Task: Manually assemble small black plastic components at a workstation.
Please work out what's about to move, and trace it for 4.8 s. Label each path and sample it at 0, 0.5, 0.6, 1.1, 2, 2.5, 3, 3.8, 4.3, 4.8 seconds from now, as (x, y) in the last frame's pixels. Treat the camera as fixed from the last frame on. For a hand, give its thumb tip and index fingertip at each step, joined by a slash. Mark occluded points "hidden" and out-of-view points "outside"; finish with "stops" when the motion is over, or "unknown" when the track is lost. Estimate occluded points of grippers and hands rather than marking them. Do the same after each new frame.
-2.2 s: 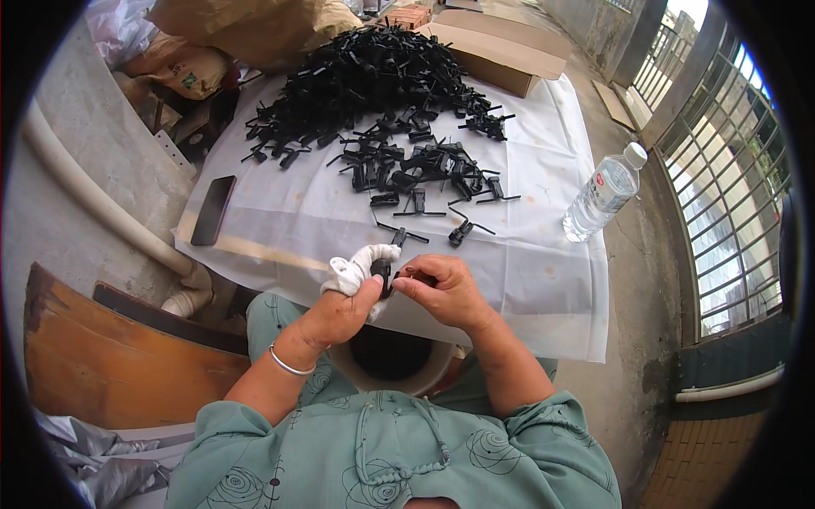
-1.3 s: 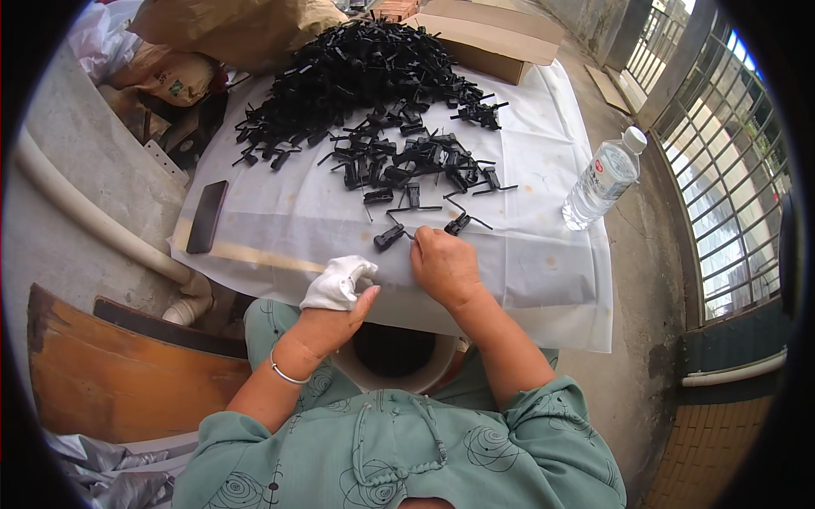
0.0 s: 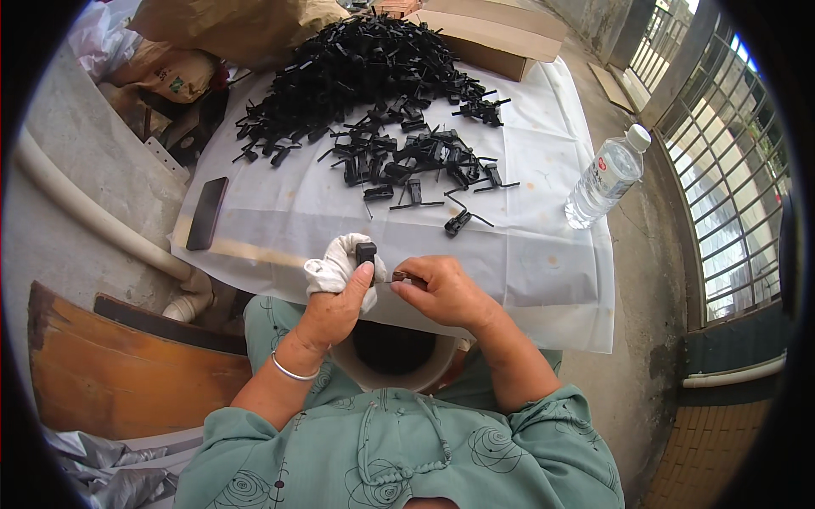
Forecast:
black plastic clip part: (365, 255) (372, 271) (377, 275) hidden hidden hidden hidden hidden hidden hidden
black plastic clip part: (457, 223) (457, 223) (457, 223) (455, 226) (388, 265) (383, 273) (363, 256) (379, 285) hidden hidden
left hand: (369, 265)/(369, 246) (379, 283)/(387, 263) (381, 284)/(389, 265) (385, 294)/(391, 273) (380, 271)/(387, 259) (387, 278)/(386, 255) (370, 266)/(373, 243) (380, 294)/(382, 267) (451, 155)/(445, 148) (406, 177)/(413, 164)
right hand: (395, 285)/(398, 274) (389, 277)/(400, 284) (388, 278)/(396, 286) (444, 232)/(456, 224) (385, 282)/(394, 272) (393, 274)/(402, 285) (396, 283)/(399, 274) (396, 278)/(408, 287) (413, 262)/(429, 267) (455, 239)/(464, 226)

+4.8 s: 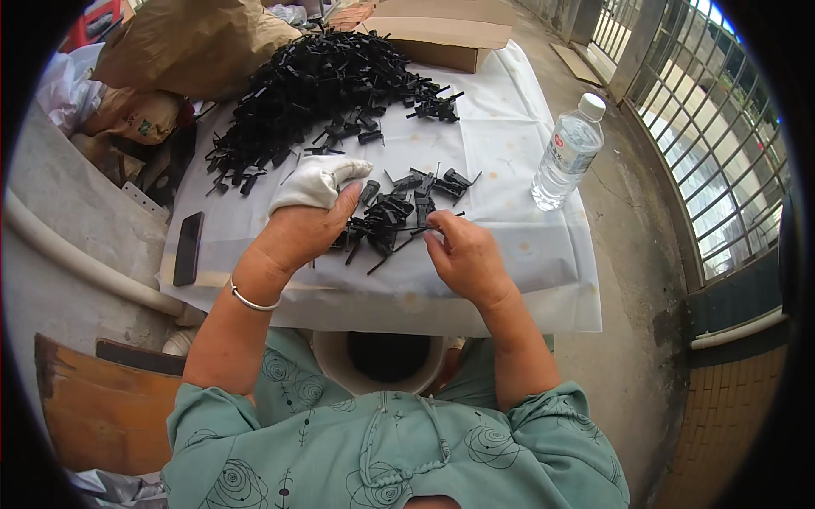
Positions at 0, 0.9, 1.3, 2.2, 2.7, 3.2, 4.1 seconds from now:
black plastic clip part: hidden (358, 258) (368, 269) (355, 273) (330, 259) (339, 276) (349, 307)
left hand: (359, 189)/(364, 175) (338, 259)/(345, 243) (371, 288)/(370, 257) (360, 284)/(358, 261) (334, 270)/(333, 248) (342, 289)/(349, 258) (350, 319)/(354, 298)
right hand: (420, 241)/(427, 228) (372, 284)/(373, 272) (365, 269)/(380, 277) (364, 275)/(377, 284) (367, 279)/(369, 276) (364, 291)/(369, 282) (360, 304)/(372, 306)

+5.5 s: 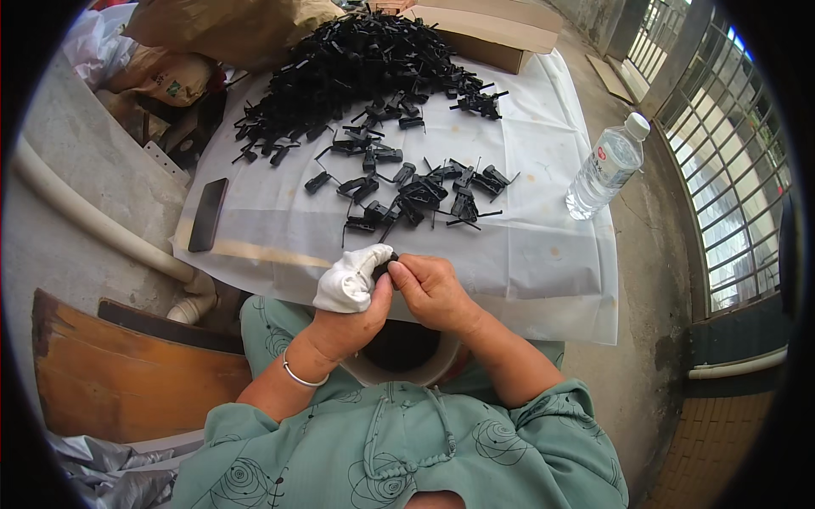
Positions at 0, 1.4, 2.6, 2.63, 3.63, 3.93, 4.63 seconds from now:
black plastic clip part: (385, 266) (390, 296) hidden hidden hidden hidden hidden
black plastic clip part: hidden hidden (397, 262) (395, 264) (388, 266) (392, 287) hidden
black plastic clip part: (465, 206) (465, 206) (465, 206) (465, 206) (465, 206) (465, 206) (404, 244)
left hand: (386, 275)/(386, 252) (396, 297)/(403, 275) (398, 274)/(398, 250) (398, 275)/(397, 250) (389, 276)/(399, 256) (390, 296)/(398, 272) (389, 267)/(383, 242)
right hand: (390, 269)/(397, 282) (445, 242)/(455, 249) (402, 265)/(409, 278) (400, 265)/(408, 279) (401, 274)/(410, 280) (410, 279)/(422, 285) (431, 279)/(434, 279)

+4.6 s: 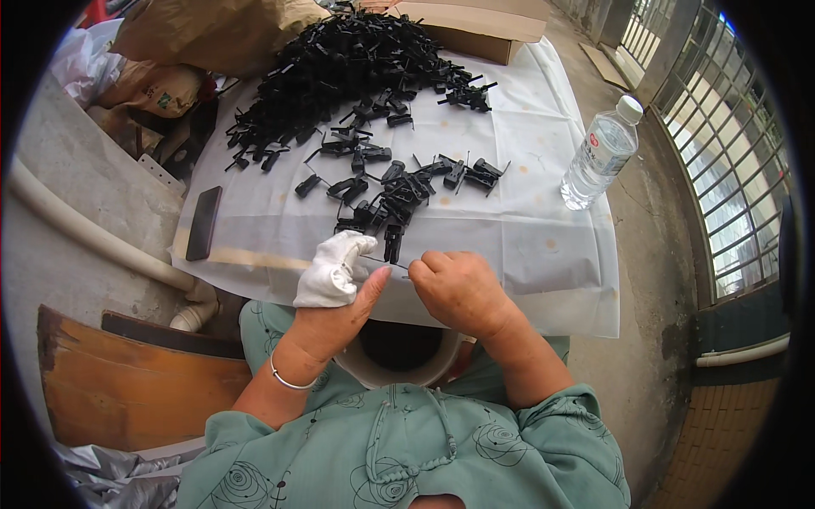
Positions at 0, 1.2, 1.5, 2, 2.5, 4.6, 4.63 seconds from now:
black plastic clip part: (392, 244) (376, 266) (372, 270) (371, 271) (369, 274) hidden hidden
left hand: (379, 268)/(371, 243) (374, 278)/(374, 257) (376, 280)/(373, 258) (373, 280)/(381, 252) (373, 286)/(376, 262) (358, 267)/(360, 240) (360, 270)/(365, 244)
right hand: (423, 279)/(426, 278) (384, 269)/(385, 286) (380, 272)/(380, 285) (386, 279)/(393, 277) (375, 277)/(382, 286) (387, 272)/(389, 265) (385, 273)/(387, 266)

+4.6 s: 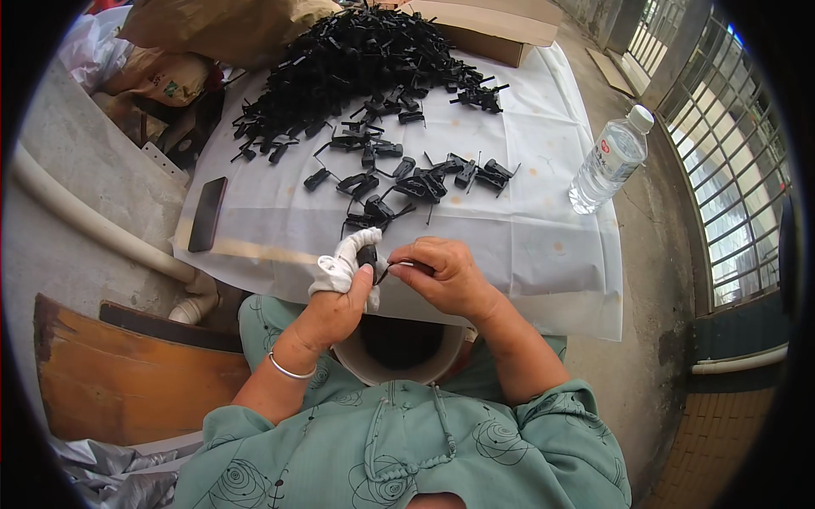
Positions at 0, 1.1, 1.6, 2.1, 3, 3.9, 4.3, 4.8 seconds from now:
black plastic clip part: hidden (381, 216) (368, 258) (382, 268) (355, 257) (360, 271) (355, 275) hidden
left hand: (370, 266)/(375, 240) (356, 277)/(366, 272) (360, 253)/(367, 237) (372, 275)/(375, 252) (364, 270)/(356, 244) (362, 285)/(370, 265) (360, 287)/(365, 264) (359, 274)/(370, 266)
right hand: (395, 269)/(397, 262) (399, 233)/(400, 224) (376, 292)/(386, 273) (369, 279)/(390, 277) (379, 276)/(381, 273) (371, 279)/(383, 285) (363, 283)/(373, 286) (397, 254)/(400, 242)

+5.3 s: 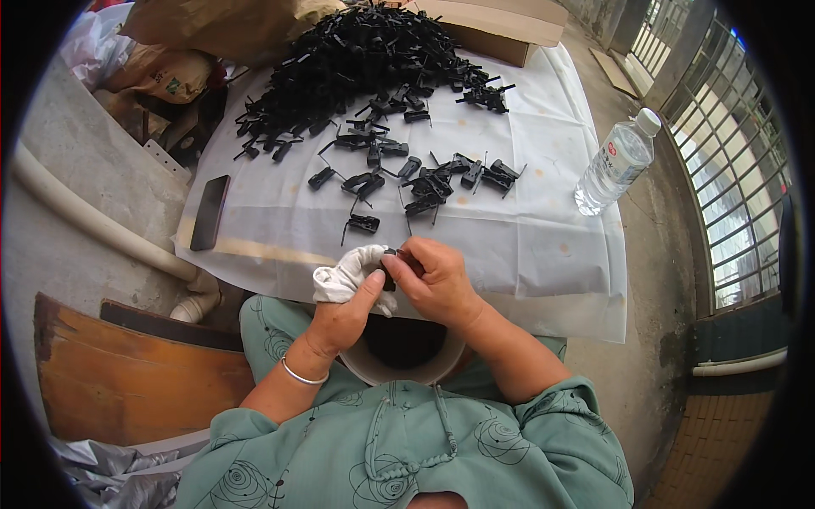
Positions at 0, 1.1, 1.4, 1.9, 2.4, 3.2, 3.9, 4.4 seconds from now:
black plastic clip part: (388, 265) (368, 271) (358, 270) hidden hidden hidden hidden hidden
black plastic clip part: (363, 223) (363, 223) (363, 223) (363, 223) (359, 262) (367, 265) (369, 270) (363, 272)
left hand: (380, 270)/(385, 254) (369, 281)/(379, 255) (366, 279)/(373, 256) (357, 294)/(357, 266) (360, 267)/(366, 248) (368, 276)/(369, 250) (373, 279)/(381, 258) (372, 284)/(375, 262)
right hand: (385, 270)/(400, 268) (384, 280)/(390, 269) (373, 275)/(382, 278) (373, 244)/(384, 232) (380, 287)/(376, 261) (373, 266)/(377, 280) (382, 271)/(387, 265) (374, 274)/(386, 282)

